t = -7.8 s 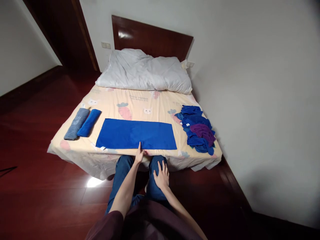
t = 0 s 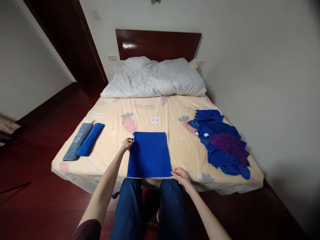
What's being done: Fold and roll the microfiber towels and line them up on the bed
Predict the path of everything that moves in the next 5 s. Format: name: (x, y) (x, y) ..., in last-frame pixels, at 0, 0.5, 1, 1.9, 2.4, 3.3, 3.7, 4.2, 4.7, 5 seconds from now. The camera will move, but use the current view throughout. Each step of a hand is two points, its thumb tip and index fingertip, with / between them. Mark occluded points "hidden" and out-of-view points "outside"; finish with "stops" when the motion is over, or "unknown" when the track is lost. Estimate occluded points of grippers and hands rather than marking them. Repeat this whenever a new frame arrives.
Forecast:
left hand: (135, 140)/(133, 140) (135, 131)/(135, 132) (136, 131)/(135, 131) (144, 139)/(140, 132) (139, 161)/(138, 150) (132, 181)/(137, 172) (132, 178)/(137, 171) (132, 175)/(136, 171) (129, 177)/(134, 172) (128, 179)/(135, 172)
right hand: (171, 172)/(174, 171) (171, 170)/(174, 171) (171, 170)/(174, 171) (159, 137)/(163, 132) (163, 152)/(165, 145) (176, 184)/(172, 173) (173, 180)/(169, 172) (172, 176)/(167, 170) (174, 181)/(168, 175) (174, 181)/(167, 172)

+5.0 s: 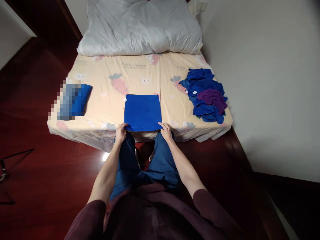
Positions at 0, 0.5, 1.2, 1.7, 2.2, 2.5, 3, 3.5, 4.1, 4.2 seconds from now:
left hand: (124, 131)/(129, 125) (124, 125)/(126, 122) (125, 123)/(126, 123) (123, 123)/(125, 123) (129, 129)/(130, 122) (127, 128)/(130, 120) (125, 126)/(129, 120) (123, 126)/(125, 121) (123, 122)/(123, 119) (123, 122)/(123, 119)
right hand: (163, 129)/(157, 123) (163, 123)/(162, 121) (163, 120)/(162, 121) (163, 119)/(162, 120) (163, 125)/(162, 119) (161, 126)/(160, 119) (164, 125)/(160, 118) (163, 125)/(160, 121) (164, 120)/(162, 119) (164, 120)/(163, 119)

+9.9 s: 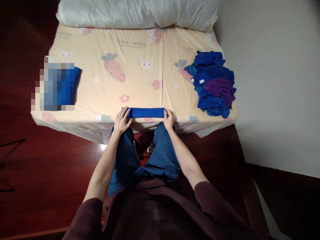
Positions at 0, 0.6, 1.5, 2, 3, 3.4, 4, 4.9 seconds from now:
blue microfiber towel: (145, 113) (144, 113) (139, 113) (143, 113) (75, 84) (66, 86) (56, 76) (73, 81)
left hand: (131, 119)/(130, 108) (125, 120)/(130, 115) (135, 123)/(130, 114) (134, 111)/(133, 114) (56, 69)/(55, 70) (43, 72)/(42, 71) (34, 67)/(20, 50) (103, 105)/(101, 95)
right hand: (165, 111)/(164, 109) (163, 111)/(163, 109) (153, 112)/(150, 107) (155, 115)/(151, 109) (93, 108)/(93, 102) (82, 106)/(83, 101) (93, 113)/(101, 94) (115, 115)/(116, 104)

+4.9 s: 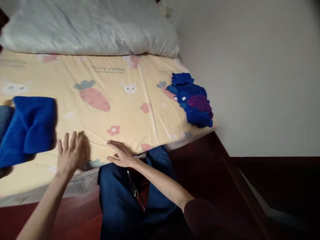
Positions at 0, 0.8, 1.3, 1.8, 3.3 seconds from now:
purple microfiber towel: (200, 103) (200, 103) (197, 101) (187, 113) (141, 180)
left hand: (88, 149)/(84, 136) (135, 208)/(134, 196) (135, 213)/(133, 201) (144, 207)/(141, 196) unknown
right hand: (108, 158)/(107, 142) (204, 117)/(203, 113) (208, 109)/(204, 104) (195, 137)/(189, 133) (170, 205)/(164, 203)

